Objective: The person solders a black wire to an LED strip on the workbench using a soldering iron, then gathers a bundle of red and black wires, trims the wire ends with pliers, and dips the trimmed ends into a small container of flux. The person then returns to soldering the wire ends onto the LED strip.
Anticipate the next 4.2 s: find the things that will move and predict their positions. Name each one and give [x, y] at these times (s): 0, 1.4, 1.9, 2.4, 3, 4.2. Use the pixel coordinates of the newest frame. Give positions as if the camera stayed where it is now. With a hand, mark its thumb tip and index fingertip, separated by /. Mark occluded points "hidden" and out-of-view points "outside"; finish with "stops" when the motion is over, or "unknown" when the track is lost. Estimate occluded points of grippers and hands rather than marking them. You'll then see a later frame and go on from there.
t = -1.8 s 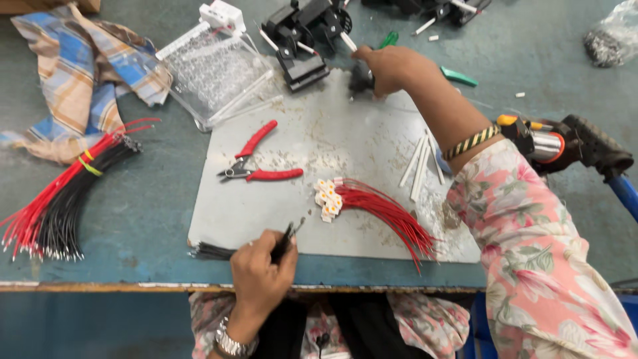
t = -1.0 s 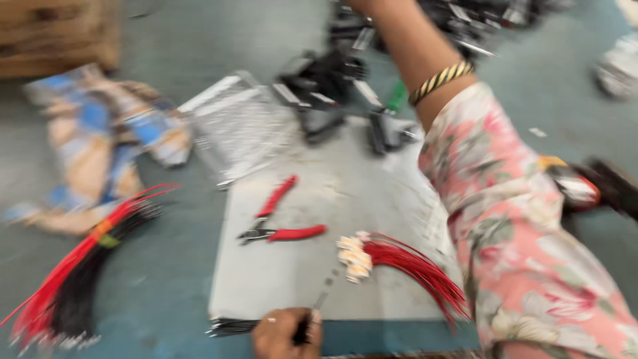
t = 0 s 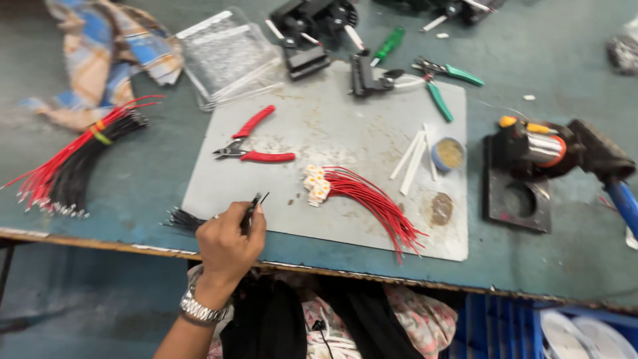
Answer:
small bunch of black wires: [217, 223] [257, 213] [254, 223] [264, 227] [283, 234] [265, 232]
bunch of red wires with LED chips: [364, 196] [400, 219] [434, 225] [422, 221] [426, 225] [426, 225]
left hand: [259, 207]/[250, 207] [298, 216]/[293, 208] [297, 228]/[293, 219] [306, 234]/[304, 225] [318, 256]/[317, 239] [300, 259]/[298, 242]

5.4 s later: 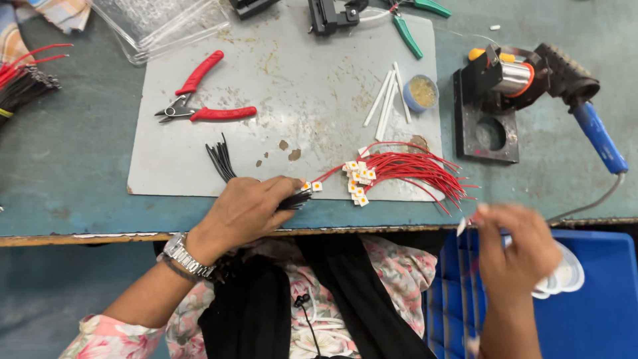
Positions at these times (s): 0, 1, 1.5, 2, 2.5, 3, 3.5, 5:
blue-handled soldering iron: [586, 120] [586, 120] [586, 120] [586, 120] [597, 125] [598, 169] [522, 152] [380, 22]
left hand: [292, 212]/[297, 187] [291, 210]/[291, 194] [293, 203]/[292, 192] [287, 206]/[287, 192] [284, 208]/[283, 196] [289, 214]/[293, 193] [296, 212]/[298, 190] [303, 216]/[299, 193]
right hand: [473, 210]/[476, 210] [440, 184]/[446, 176] [468, 188]/[479, 176] [553, 161]/[568, 155] [596, 105]/[606, 99] [634, 201]/[598, 196] [544, 146]/[525, 153] outside/[421, 13]

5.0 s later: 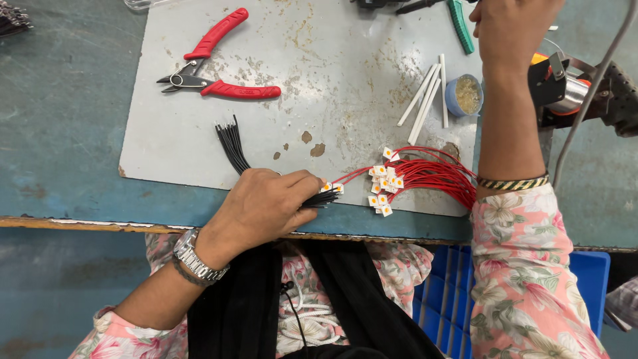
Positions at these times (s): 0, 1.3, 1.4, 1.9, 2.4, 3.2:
blue-handled soldering iron: [439, 2] [457, 38] [456, 38] [497, 41] [488, 212] [448, 238]
right hand: outside [510, 1]/[494, 28] [511, 1]/[494, 29] [522, 22]/[517, 38] [497, 203]/[498, 205] [432, 225]/[442, 223]

